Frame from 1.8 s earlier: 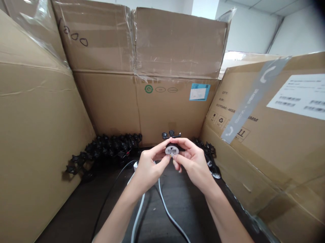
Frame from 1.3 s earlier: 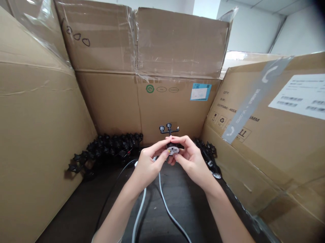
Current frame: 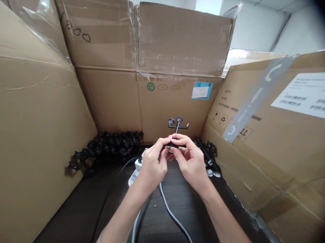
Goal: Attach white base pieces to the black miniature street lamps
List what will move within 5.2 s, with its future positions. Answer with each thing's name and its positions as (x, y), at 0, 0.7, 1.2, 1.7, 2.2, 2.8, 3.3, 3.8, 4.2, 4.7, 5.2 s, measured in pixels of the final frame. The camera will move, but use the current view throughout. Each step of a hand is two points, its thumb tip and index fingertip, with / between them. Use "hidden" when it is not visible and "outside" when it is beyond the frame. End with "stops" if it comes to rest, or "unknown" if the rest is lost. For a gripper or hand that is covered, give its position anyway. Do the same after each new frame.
black miniature street lamp: (177, 133) (172, 135) (169, 138) (171, 135) (166, 139) (171, 150) (160, 137) (148, 140) (146, 140) (133, 132) (106, 128)
left hand: (169, 149)/(174, 143) (169, 147)/(171, 142) (169, 148)/(172, 149) (170, 148)/(173, 146) (176, 153)/(177, 138) (176, 155)/(179, 147) (152, 135)/(146, 131) (155, 136)/(158, 139) (153, 135)/(159, 141) (140, 132)/(145, 142) (113, 127)/(120, 137)
right hand: (173, 149)/(172, 144) (174, 146)/(169, 138) (175, 147)/(168, 139) (175, 146)/(170, 139) (175, 147)/(174, 140) (177, 149)/(172, 149) (170, 155)/(160, 155) (157, 161)/(160, 146) (161, 159)/(159, 149) (176, 150)/(171, 149) (196, 144)/(189, 142)

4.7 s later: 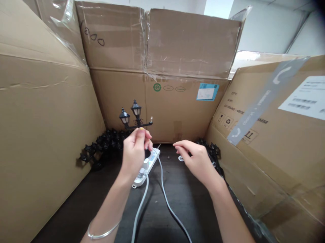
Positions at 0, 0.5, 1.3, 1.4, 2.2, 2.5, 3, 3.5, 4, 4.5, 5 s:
black miniature street lamp: (139, 128) (115, 124) (82, 122) (84, 122) (92, 119) (93, 119) (101, 119) (106, 119) (162, 141) (164, 143) (165, 142)
bunch of black miniature lamps with white bases: (208, 153) (208, 153) (197, 154) (196, 154) (177, 158) (176, 160) stops
left hand: (145, 128)/(150, 138) (121, 123)/(127, 132) (89, 120)/(100, 128) (90, 120)/(101, 127) (101, 123)/(108, 126) (103, 122)/(110, 126) (109, 122)/(115, 126) (115, 123)/(121, 128) (163, 145)/(162, 156) (164, 146)/(157, 161) (165, 145)/(158, 160)
right hand: (178, 147)/(173, 146) (199, 144)/(192, 142) (181, 161)/(185, 151) (181, 164)/(183, 153) (171, 166)/(166, 155) (200, 154)/(200, 146) (202, 157)/(205, 155) (203, 143)/(202, 142) (189, 147)/(186, 138) (189, 139)/(185, 136) (184, 141)/(182, 139)

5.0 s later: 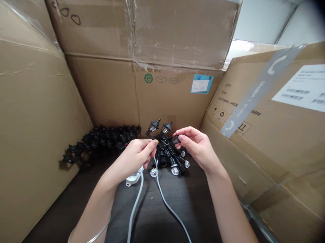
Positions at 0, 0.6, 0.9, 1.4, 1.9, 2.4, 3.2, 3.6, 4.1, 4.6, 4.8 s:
black miniature street lamp: (158, 139) (161, 139) (161, 138) (158, 144) (157, 143) (157, 144) (156, 142) (156, 141) (166, 138) (73, 146) (75, 165)
small black lantern head: (176, 140) (173, 142) (172, 141) (173, 143) (169, 142) (170, 145) (168, 141) (169, 139) (181, 133) (85, 129) hidden
left hand: (159, 142)/(152, 159) (161, 143)/(154, 159) (161, 142)/(156, 157) (163, 152)/(159, 165) (165, 149)/(157, 158) (162, 149)/(151, 158) (164, 147)/(152, 155) (164, 146)/(152, 155) (165, 145)/(165, 142) (84, 152)/(80, 149) (82, 167)/(79, 165)
right hand: (179, 136)/(176, 134) (175, 139)/(173, 137) (174, 138)/(173, 137) (175, 137)/(173, 137) (171, 136)/(170, 138) (172, 140)/(172, 140) (169, 141)/(167, 136) (164, 144)/(167, 142) (176, 137)/(178, 135) (178, 141)/(176, 129) (181, 141)/(179, 129)

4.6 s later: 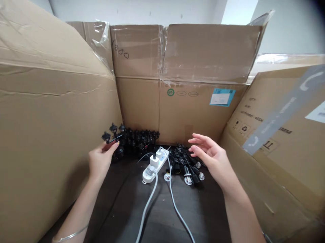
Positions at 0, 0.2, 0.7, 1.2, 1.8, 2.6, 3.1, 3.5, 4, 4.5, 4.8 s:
black miniature street lamp: (114, 140) (111, 155) (113, 153) (113, 153) (117, 148) stops
black miniature street lamp: hidden hidden hidden hidden hidden (212, 130) (197, 139) (197, 141) (197, 141) (200, 140) (200, 140)
round white base piece: hidden hidden hidden hidden hidden (198, 147) (184, 144) (179, 138) (179, 139) (181, 141) (181, 141)
left hand: (120, 145)/(117, 142) (115, 157)/(113, 156) (117, 157)/(115, 156) (118, 157)/(117, 156) (121, 156)/(120, 152) (184, 142)/(183, 136) (188, 149)/(181, 133) (180, 144)/(179, 132) (180, 145)/(182, 135) (182, 146)/(187, 138) (182, 146)/(187, 138)
right hand: (192, 146)/(192, 136) (195, 146)/(194, 137) (199, 146)/(197, 137) (196, 146)/(194, 138) (202, 151)/(200, 151) (209, 136)/(202, 136) (202, 138)/(195, 137) (197, 139)/(192, 139) (193, 141)/(190, 141) (193, 141)/(192, 143) (194, 141)/(192, 142)

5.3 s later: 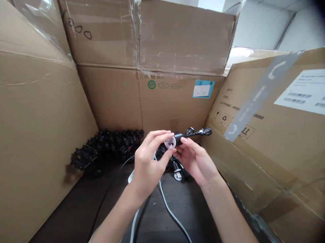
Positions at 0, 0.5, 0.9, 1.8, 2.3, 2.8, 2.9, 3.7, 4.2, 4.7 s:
black miniature street lamp: (188, 136) (184, 139) (183, 139) (166, 150) (163, 145) (157, 147) (157, 147) (155, 151) (156, 151) (165, 137)
round white base piece: (170, 142) (169, 143) (169, 144) (173, 144) (177, 143) (177, 146) (177, 147) (183, 149) (181, 148) (174, 149)
left hand: (172, 148)/(176, 136) (174, 148)/(173, 136) (175, 149)/(174, 137) (172, 150)/(171, 131) (174, 153)/(175, 132) (173, 154)/(176, 133) (172, 155)/(176, 134) (175, 157)/(180, 139) (174, 156)/(180, 138) (173, 155)/(174, 136)
right hand: (182, 137)/(180, 139) (180, 137)/(173, 142) (180, 136)/(174, 147) (170, 151)/(171, 138) (176, 152)/(179, 137) (178, 155)/(179, 139) (177, 156)/(178, 140) (181, 154)/(185, 146) (180, 150)/(184, 146) (181, 145)/(183, 131)

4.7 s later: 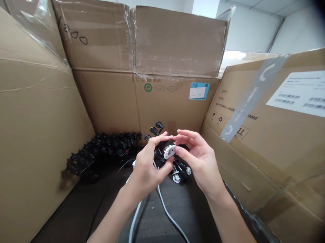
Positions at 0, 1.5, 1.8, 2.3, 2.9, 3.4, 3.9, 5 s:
black miniature street lamp: (160, 140) (161, 134) (162, 136) (162, 137) (165, 139) (165, 138) (167, 137) (171, 148)
round white base piece: (170, 152) (165, 150) (166, 149) (173, 154) (173, 154) (164, 152) (168, 146) (179, 150)
left hand: (169, 158)/(169, 139) (172, 156)/(163, 145) (172, 155)/(163, 146) (173, 157)/(173, 149) (176, 162)/(171, 146) (161, 148)/(164, 141) (165, 150)/(164, 145) (176, 156)/(175, 148)
right hand: (177, 148)/(178, 134) (175, 149)/(177, 141) (171, 150)/(171, 143) (176, 144)/(176, 145) (180, 144)/(179, 145) (167, 156)/(170, 143) (173, 147)/(171, 138) (183, 147)/(174, 140)

